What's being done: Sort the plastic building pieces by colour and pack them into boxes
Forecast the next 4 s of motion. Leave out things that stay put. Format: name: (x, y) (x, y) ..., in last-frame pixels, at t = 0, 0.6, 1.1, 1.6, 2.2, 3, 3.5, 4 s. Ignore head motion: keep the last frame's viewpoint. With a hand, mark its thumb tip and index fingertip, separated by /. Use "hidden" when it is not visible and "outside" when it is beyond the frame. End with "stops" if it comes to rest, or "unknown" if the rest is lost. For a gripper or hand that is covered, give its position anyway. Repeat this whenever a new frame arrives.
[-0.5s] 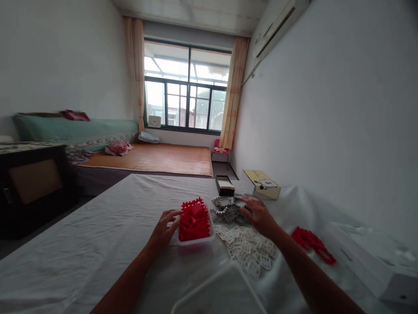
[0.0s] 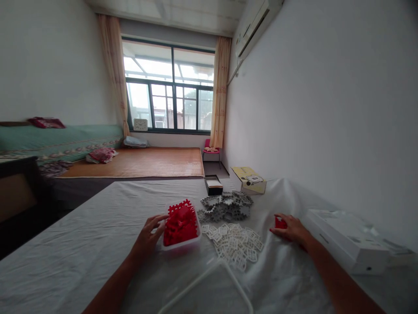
clear plastic lid: (208, 292) (208, 292) (208, 292) (208, 292) (208, 292) outside (202, 313) (192, 224)
bunch of red plastic pieces: (282, 223) (279, 227) (179, 220) (178, 223) stops
red toothed plastic frame piece: (303, 250) (303, 250) (303, 250) (303, 250) (181, 218) (181, 218) (181, 218) hidden
left hand: (165, 224)/(168, 218) (165, 224)/(169, 219) (163, 227)/(168, 220) (162, 221)/(165, 212) (162, 224)/(165, 215) (166, 227)/(166, 214) (165, 227)/(167, 217) (150, 218)/(160, 216)
right hand: (273, 230)/(275, 218) (277, 234)/(275, 223) (181, 227)/(183, 209) (276, 231)/(271, 223) (192, 219)/(194, 209) outside outside (195, 209)/(193, 212)

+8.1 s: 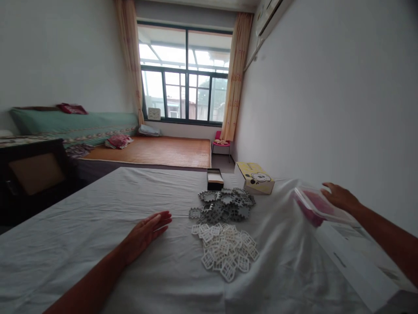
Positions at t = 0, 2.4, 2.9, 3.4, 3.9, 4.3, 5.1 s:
small black box: (215, 180) (178, 252) (177, 255) (175, 257) (176, 258) (167, 262) (171, 260)
flat white box insert: (215, 177) hidden (273, 242) stops
handful of white plastic pieces: (223, 246) (223, 246) (216, 257) (221, 248) (197, 227) (166, 262) (166, 262)
handful of white plastic pieces: hidden hidden hidden hidden (176, 289) (176, 289) (207, 267)
left hand: (160, 218)/(168, 214) (144, 255)/(150, 246) (142, 258)/(148, 248) (141, 260)/(147, 250) (142, 262)/(149, 250) (133, 262)/(138, 252) (135, 262)/(141, 251)

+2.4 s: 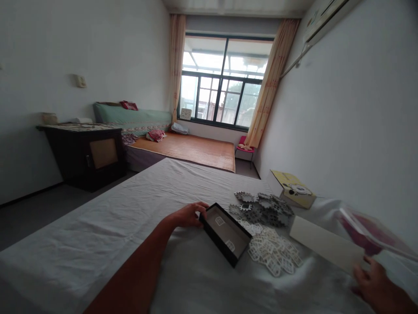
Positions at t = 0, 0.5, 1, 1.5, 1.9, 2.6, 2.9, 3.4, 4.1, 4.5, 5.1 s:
handful of white plastic pieces: (272, 249) (260, 247) (265, 241) (248, 216) (224, 237) stops
handful of white plastic pieces: hidden hidden hidden (263, 250) (263, 250) (267, 248) (265, 245) (268, 244) (235, 217) (227, 237) (227, 237)
small bunch of white plastic pieces: hidden hidden hidden hidden hidden hidden hidden hidden hidden (275, 259) (283, 261)

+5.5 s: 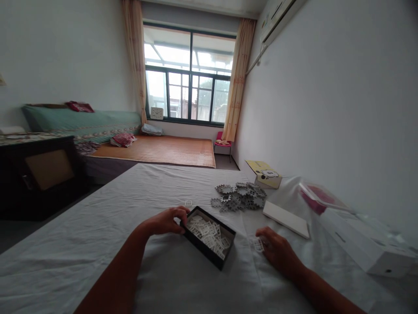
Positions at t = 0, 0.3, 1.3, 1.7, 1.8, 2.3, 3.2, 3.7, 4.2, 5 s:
small black box: (208, 237) (209, 237) (209, 239) (209, 239) (209, 239) (208, 239) (208, 242) (206, 232) (275, 205) (336, 232)
flat white box insert: (286, 218) (286, 218) (286, 218) (286, 218) (286, 218) (286, 218) (210, 231) (209, 226) (274, 199) (333, 229)
small bunch of white plastic pieces: (263, 241) (258, 212) (211, 234) hidden hidden hidden hidden hidden hidden hidden
pair of white plastic window pieces: (259, 247) (259, 247) (270, 250) (207, 235) hidden hidden hidden hidden hidden hidden
single white plastic window piece: (188, 203) (188, 203) (188, 203) (188, 203) (188, 203) (200, 211) hidden hidden hidden hidden
left hand: (183, 235)/(185, 228) (183, 235)/(186, 229) (181, 228)/(188, 213) (177, 232)/(183, 221) (176, 232)/(183, 222) (181, 234)/(186, 226) (185, 237)/(195, 216) (187, 233)/(194, 218) (191, 225)/(194, 216) (190, 224)/(193, 220)
right hand: (265, 244)/(257, 238) (252, 217)/(251, 213) (270, 255)/(262, 250) (198, 203)/(195, 202) (192, 205)/(188, 203) (203, 207)/(198, 203) (217, 242)/(212, 226) (210, 248)/(206, 227) (272, 215)/(268, 196) (327, 241)/(320, 222)

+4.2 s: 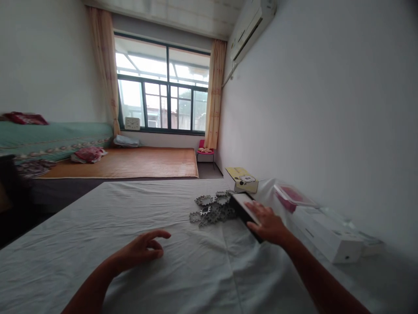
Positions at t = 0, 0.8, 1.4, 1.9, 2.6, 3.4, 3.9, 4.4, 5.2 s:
small black box: (249, 215) (306, 232) (285, 232) stops
flat white box insert: (250, 208) (309, 226) (301, 227) (289, 228) stops
yellow cardboard box lid: (242, 177) (242, 177) (242, 177) (241, 175) (173, 186) (189, 182) (172, 191) stops
white cardboard box: (241, 187) (241, 187) (241, 187) (237, 184) (171, 196) (157, 237) (157, 243) (171, 245) (171, 245)
bunch of grey plastic gear pieces: (221, 208) (221, 208) (221, 208) (221, 208) (221, 208) (221, 208) (221, 208) (221, 208) (231, 214)
left hand: (163, 252)/(169, 239) (164, 250)/(169, 245) (166, 251)/(170, 246) (164, 254)/(169, 249) (142, 221)/(143, 216) (128, 227)/(128, 215) (127, 229)/(127, 216) (140, 228)/(141, 213) (147, 227)/(147, 213)
right hand: (251, 224)/(246, 205) (301, 241)/(295, 224) (256, 198)/(258, 183) (244, 186)/(244, 176) (178, 196)/(176, 181) (195, 195)/(202, 187) (185, 186)/(180, 195) (213, 199)/(215, 194) (228, 217)/(224, 206)

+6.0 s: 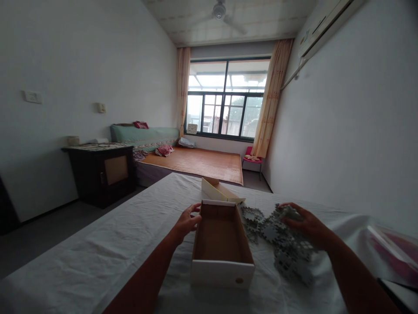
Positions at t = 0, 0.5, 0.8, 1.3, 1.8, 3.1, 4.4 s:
bunch of grey plastic gear pieces: (289, 225) (217, 247) stops
bunch of grey plastic gear pieces: (291, 257) (291, 257) (291, 257) (291, 243) (296, 236) (215, 231) (215, 231)
bunch of grey plastic gear pieces: (256, 222) (256, 222) (256, 222) (256, 222) (256, 222) hidden (240, 219)
right hand: (281, 219)/(278, 210) (240, 214)/(235, 202) (271, 234)/(263, 214) (286, 259)/(278, 229) (291, 242)/(284, 223) unknown

